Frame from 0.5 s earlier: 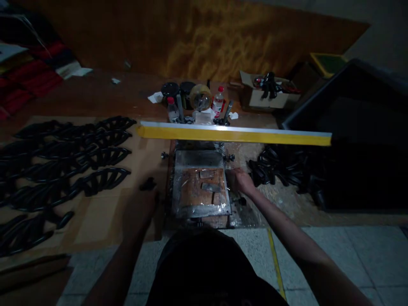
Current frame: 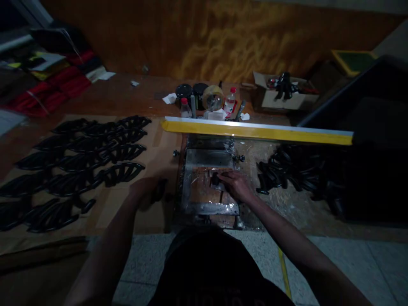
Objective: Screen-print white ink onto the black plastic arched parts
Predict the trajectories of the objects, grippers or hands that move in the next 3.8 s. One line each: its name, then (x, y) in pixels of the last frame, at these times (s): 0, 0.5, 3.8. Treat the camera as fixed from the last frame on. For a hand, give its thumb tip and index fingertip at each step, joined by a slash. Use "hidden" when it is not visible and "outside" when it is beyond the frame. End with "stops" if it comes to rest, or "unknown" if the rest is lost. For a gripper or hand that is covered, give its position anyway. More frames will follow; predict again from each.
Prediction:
aluminium screen printing frame: (239, 134) (228, 180) (226, 179)
black plastic arched part: (159, 190) (151, 189) (151, 189)
black plastic arched part: (217, 179) hidden (152, 189)
left hand: (163, 174)/(159, 181) (183, 167)/(190, 166) (183, 172)/(190, 172)

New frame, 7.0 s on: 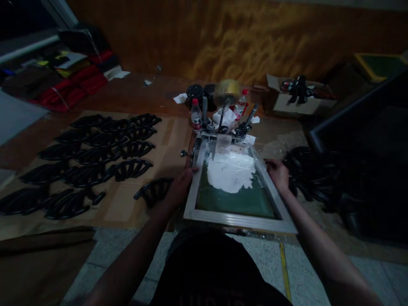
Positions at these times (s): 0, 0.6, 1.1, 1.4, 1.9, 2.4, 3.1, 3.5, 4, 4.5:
aluminium screen printing frame: (233, 183) (226, 184) (226, 185) (234, 178) (256, 134) stops
small ink squeegee: (223, 146) (220, 188) (216, 173) (227, 124) stops
nested bunch of black arched parts: hidden hidden hidden hidden hidden (147, 191) (149, 190) (136, 190) (120, 190) (115, 190)
left hand: (192, 170)/(198, 168) (197, 186)/(196, 177) (197, 185)/(194, 177) (186, 163)/(197, 166) (208, 176)/(214, 181) unknown
right hand: (264, 160)/(260, 153) (229, 190)/(223, 190) (224, 179)/(217, 170) (258, 140)/(258, 136) (226, 185)/(224, 182) (168, 190)/(167, 189) (166, 193)/(168, 187) (163, 201)/(158, 198) (166, 199)/(159, 198) (172, 198)/(169, 195)

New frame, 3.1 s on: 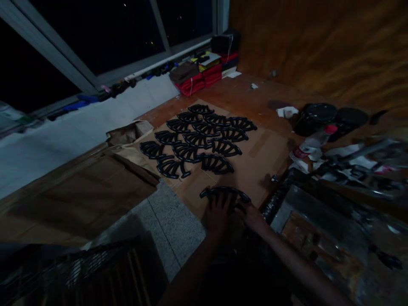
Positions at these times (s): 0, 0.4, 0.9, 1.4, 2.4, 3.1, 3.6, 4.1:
aluminium screen printing frame: outside outside outside outside outside outside outside (329, 263)
nested bunch of black arched parts: (224, 196) (213, 187) (201, 179) (199, 178) (204, 184) stops
black plastic arched part: hidden hidden hidden hidden outside outside (316, 247) hidden
left hand: (232, 212)/(230, 197) (208, 205)/(215, 192) (199, 193)/(201, 182) (206, 200)/(205, 190) (238, 218)/(240, 203) (254, 226)/(248, 214) (372, 199)/(356, 187) (308, 240)/(303, 231)
right hand: (236, 208)/(236, 202) (231, 215)/(226, 207) (237, 218)/(230, 210) (241, 219)/(236, 211) outside outside (322, 266)/(309, 246) unknown

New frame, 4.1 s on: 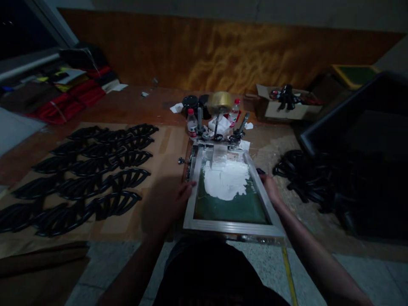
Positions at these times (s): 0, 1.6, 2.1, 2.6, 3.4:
aluminium screen printing frame: (228, 189) (230, 189) (246, 146) (246, 146) (231, 187)
small ink squeegee: (219, 156) (219, 159) (222, 132) stops
black plastic arched part: hidden hidden (221, 187) (174, 179) (167, 189)
left hand: (190, 185)/(194, 182) (189, 185)/(193, 180) (203, 170)/(209, 174) (176, 183)/(173, 184) (189, 174)/(197, 176)

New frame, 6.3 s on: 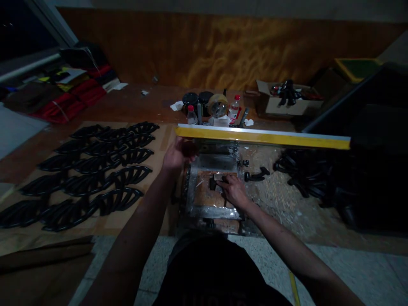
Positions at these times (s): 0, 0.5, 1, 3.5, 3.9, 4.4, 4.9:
aluminium screen printing frame: (249, 136) (224, 185) (224, 186) (255, 139) (253, 136) (232, 183) (225, 186)
small ink squeegee: (219, 122) (219, 122) (219, 183) (222, 123) (222, 123) (222, 123) (216, 186)
black plastic arched part: (167, 180) (167, 180) (167, 180) (161, 184) (153, 187) stops
black plastic arched part: hidden (172, 185) (172, 185) (169, 183) (167, 184) (162, 185) (162, 185)
black plastic arched part: (215, 183) hidden hidden (175, 182) (173, 181) (168, 179) (168, 179)
black plastic arched part: (258, 175) (258, 175) (258, 175) (250, 173) (214, 183) hidden hidden
left hand: (177, 135)/(192, 142) (196, 188)/(195, 179) (197, 189)/(196, 182) (162, 186)/(161, 192) (180, 131)/(196, 140) (191, 178)/(195, 174) (196, 191)/(195, 183)
right hand: (223, 189)/(216, 184) (231, 161)/(231, 148) (228, 189)/(223, 189) (250, 179)/(247, 174) (223, 190)/(214, 183) unknown

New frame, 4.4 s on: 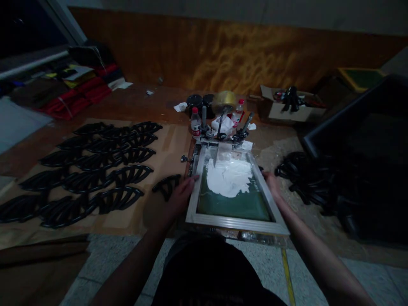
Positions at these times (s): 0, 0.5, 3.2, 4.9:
aluminium screen printing frame: (233, 187) (225, 189) (237, 181) (253, 142)
small ink squeegee: (224, 154) (219, 189) (223, 144) (223, 144)
left hand: (193, 180)/(198, 176) (198, 193)/(196, 185) (190, 163)/(200, 166) (192, 146)/(196, 145)

